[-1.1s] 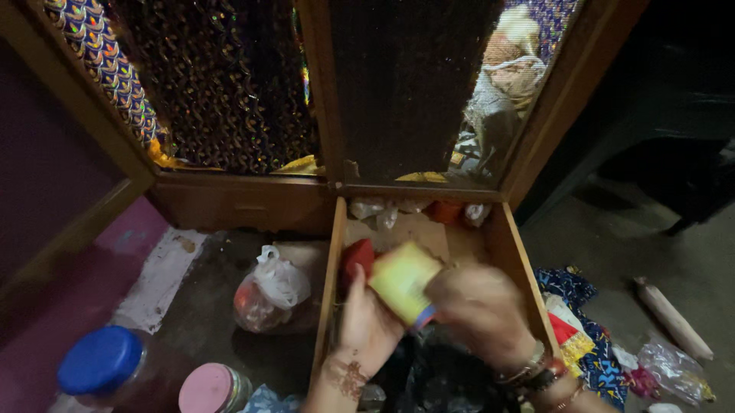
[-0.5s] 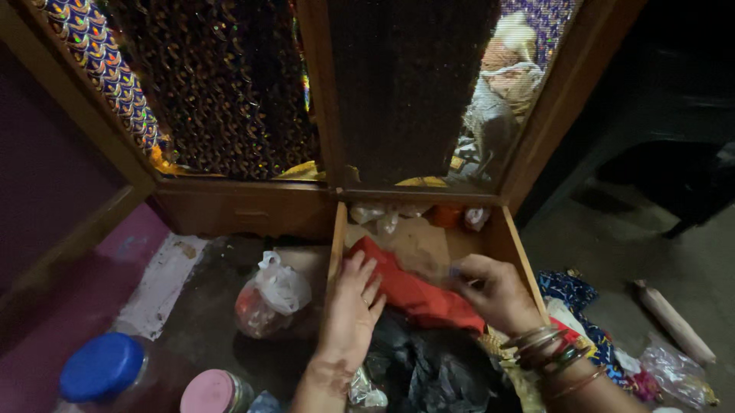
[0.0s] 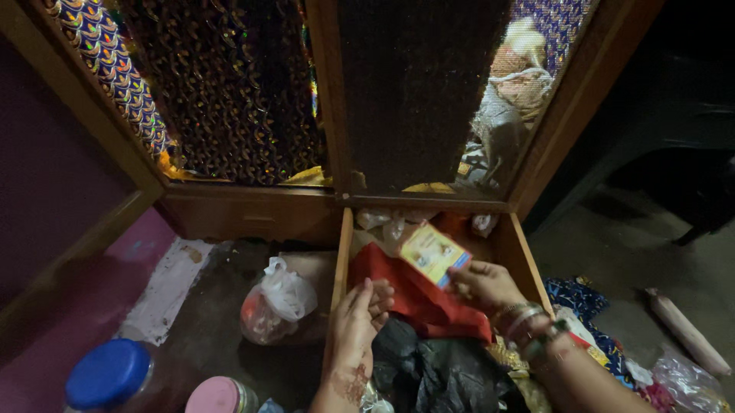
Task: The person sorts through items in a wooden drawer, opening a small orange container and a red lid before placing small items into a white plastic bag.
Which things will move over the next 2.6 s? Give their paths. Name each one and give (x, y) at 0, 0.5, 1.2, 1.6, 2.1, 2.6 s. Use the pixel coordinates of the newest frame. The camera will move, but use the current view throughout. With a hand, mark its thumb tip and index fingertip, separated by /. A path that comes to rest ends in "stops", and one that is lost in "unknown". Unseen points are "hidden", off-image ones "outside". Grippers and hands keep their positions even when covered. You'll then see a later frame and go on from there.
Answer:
small yellow booklet with blue edge: (433, 254) (426, 220) (413, 228) (405, 233) (368, 233) hidden
left hand: (366, 285)/(383, 287) (381, 289)/(389, 293) stops
right hand: (452, 271)/(447, 272) (425, 223)/(427, 224) (423, 215)/(424, 216) (411, 248)/(414, 243) (374, 255)/(381, 248) (359, 224)/(367, 229)

